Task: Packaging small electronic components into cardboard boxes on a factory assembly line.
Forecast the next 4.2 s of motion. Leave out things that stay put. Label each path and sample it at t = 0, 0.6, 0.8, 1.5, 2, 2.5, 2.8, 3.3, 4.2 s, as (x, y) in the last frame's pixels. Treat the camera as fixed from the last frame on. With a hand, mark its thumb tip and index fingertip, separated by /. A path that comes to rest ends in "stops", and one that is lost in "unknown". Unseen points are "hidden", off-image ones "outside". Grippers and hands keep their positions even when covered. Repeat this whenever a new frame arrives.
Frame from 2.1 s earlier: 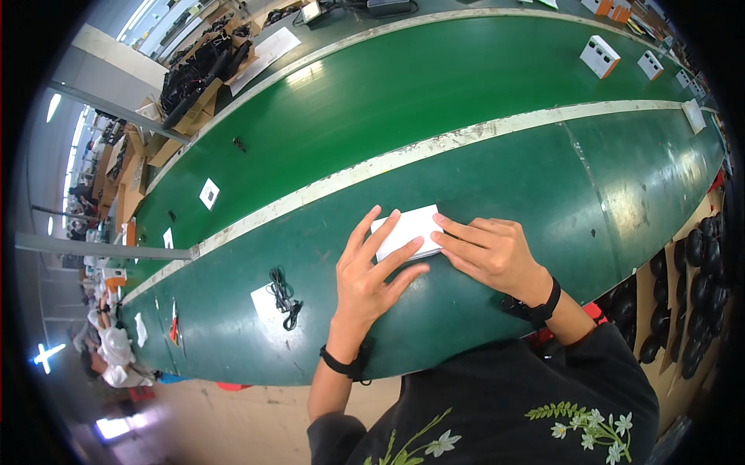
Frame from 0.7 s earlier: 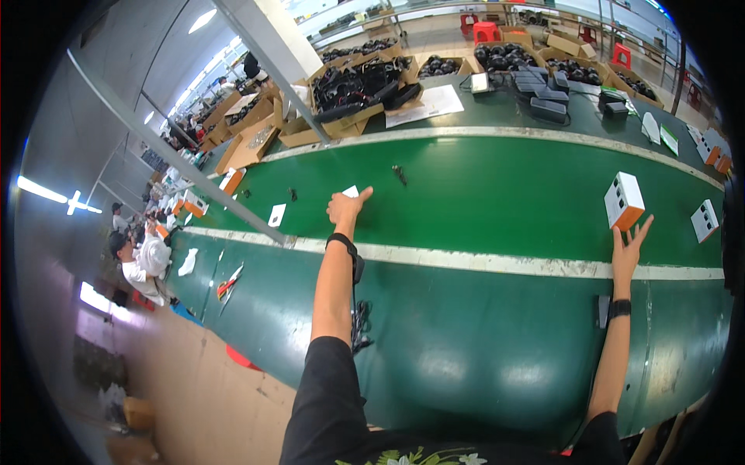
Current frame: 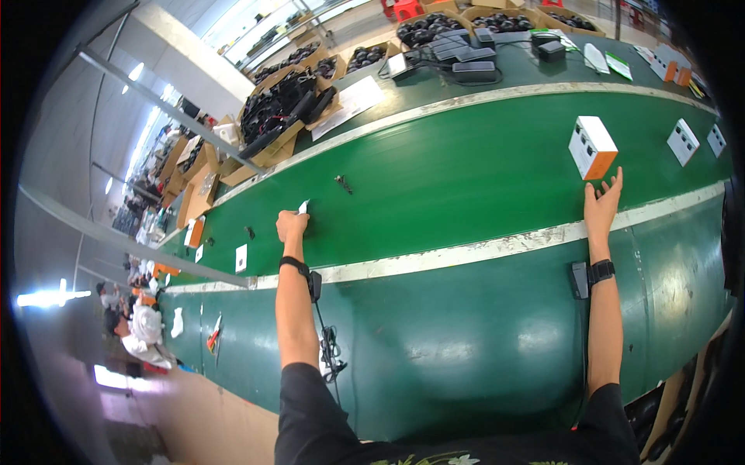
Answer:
white instruction booklet: (304, 208) (345, 182) (322, 205) (302, 323) stops
coiled black cable: (343, 184) (336, 187) (312, 212) (306, 346) stops
left hand: (312, 214)/(300, 215) (341, 188)/(339, 181) (323, 215)/(320, 205) (364, 333)/(331, 300) (487, 437)/(509, 361) (508, 380)/(531, 346) (509, 382)/(506, 284) outside/(560, 459) (556, 433)/(559, 406)
right hand: (592, 182)/(620, 166) (587, 184)/(613, 164) (586, 183)/(611, 163) (547, 192)/(559, 155) (413, 422)/(386, 304) (296, 323)/(290, 241) (561, 312)/(538, 154) outside/(431, 459) (594, 447)/(508, 405)

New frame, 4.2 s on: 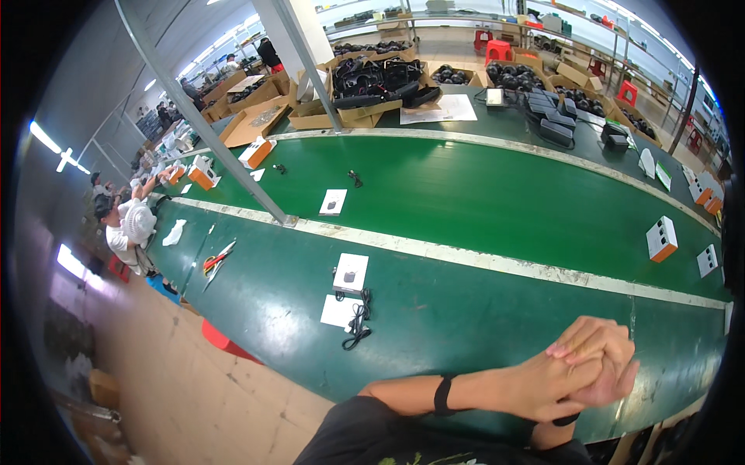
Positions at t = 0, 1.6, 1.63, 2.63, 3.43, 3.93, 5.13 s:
white instruction booklet: (333, 202) (333, 202) (333, 202) (333, 202) (333, 202) (380, 207) (410, 196)
left hand: (577, 417)/(588, 387) (570, 434)/(601, 419) (575, 435)/(609, 415) outside (391, 231)/(383, 264) (389, 220)/(358, 204) (406, 205)/(395, 198)
right hand: (643, 379)/(577, 359) (573, 441)/(566, 435) (583, 442)/(576, 431) outside (561, 323)/(581, 350) (536, 331)/(537, 344) (534, 335)/(536, 346)

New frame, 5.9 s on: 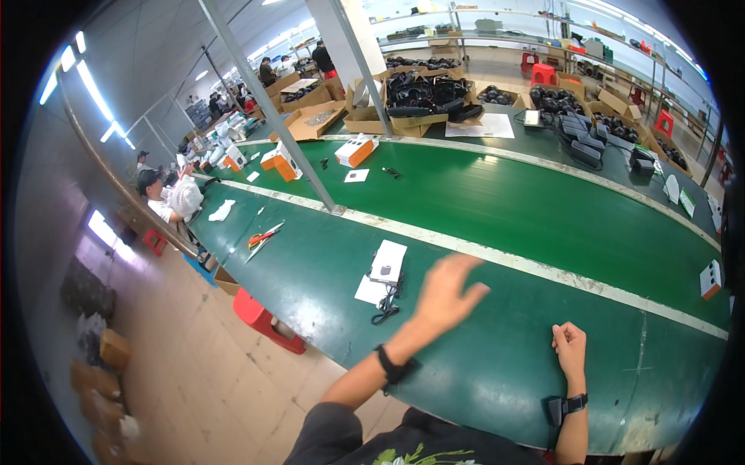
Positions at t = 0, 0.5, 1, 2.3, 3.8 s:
left hand: (486, 288)/(481, 260) (540, 356)/(551, 332) unknown

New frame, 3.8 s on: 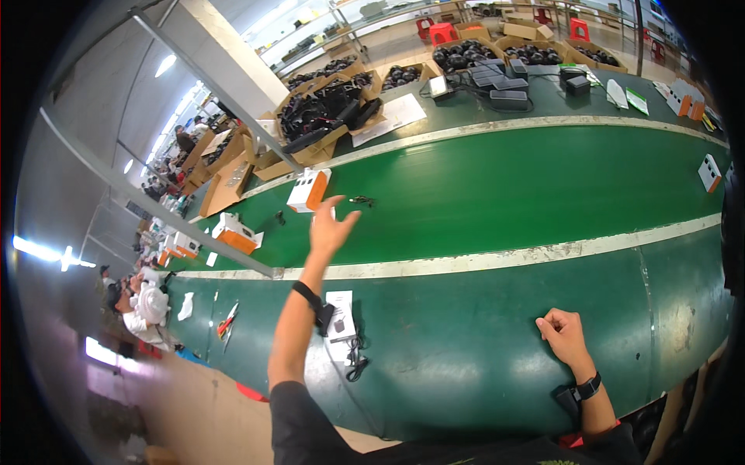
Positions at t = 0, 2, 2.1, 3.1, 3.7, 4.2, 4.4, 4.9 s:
white and orange product box: (309, 191) (510, 372) (510, 374) (505, 347) (505, 358) (505, 350) (508, 348) (507, 359)
white instruction booklet: (333, 213) (348, 230) (349, 231) (528, 385) (505, 358) hidden hidden hidden
left hand: (360, 216)/(344, 198) (354, 239)/(345, 225) (354, 241)/(346, 226) (487, 383)/(493, 355) (482, 381)/(475, 346) (467, 386)/(457, 351) (474, 391)/(466, 359) (493, 401)/(498, 392)
right hand: (539, 321)/(546, 331) (512, 382)/(511, 348) (512, 383)/(511, 348) (560, 381)/(555, 376) (531, 366)/(531, 357) (521, 357)/(523, 354) (518, 358)/(514, 347) (453, 184)/(453, 165)

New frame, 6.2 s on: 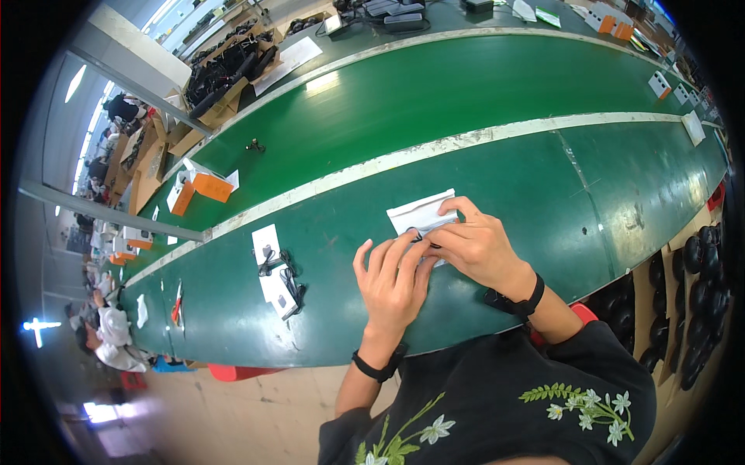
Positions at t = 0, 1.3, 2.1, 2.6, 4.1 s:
white and orange product box: (421, 223) (426, 233) (437, 247) (431, 252) (508, 69)
white and orange product box: (211, 183) (211, 183) (211, 183) (211, 183) (420, 209)
white instruction booklet: (233, 180) (233, 180) (233, 180) (233, 180) (281, 155)
coiled black cable: (419, 238) (436, 224) hidden hidden hidden
left hand: (430, 256)/(420, 241) (427, 252)/(411, 213) (433, 280)/(447, 253) (432, 279)/(445, 252) (288, 176)/(280, 154)
right hand: (433, 247)/(436, 233) (457, 267)/(448, 241) (464, 271)/(456, 247) (455, 271)/(439, 244) (461, 242)/(436, 195)

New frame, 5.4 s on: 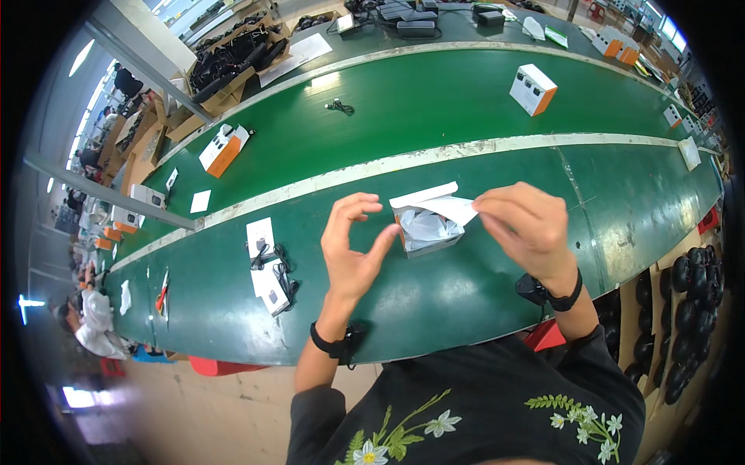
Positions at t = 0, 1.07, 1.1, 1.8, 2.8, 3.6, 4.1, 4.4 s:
white and orange product box: (428, 222) (413, 221) (412, 220) (400, 212) (386, 219) (382, 217) (434, 218) (418, 218)
white instruction booklet: (452, 209) hidden hidden (389, 210) (373, 220) hidden hidden hidden
coiled black cable: (340, 107) (340, 107) (340, 107) (340, 107) (340, 107) (340, 107) (422, 85) (432, 95)
left hand: (400, 228)/(378, 206) (387, 244)/(371, 231) (388, 245)/(372, 234) (390, 252)/(392, 212) (384, 243)/(379, 244) (394, 248)/(384, 231) (416, 250)/(417, 231) (410, 245)/(406, 229)
right hand: (486, 210)/(483, 204) (432, 221)/(430, 213) (431, 221)/(428, 212) (416, 213)/(419, 207) (405, 225)/(403, 220) (407, 213)/(407, 207) (424, 90)/(430, 78) (438, 99)/(441, 89)

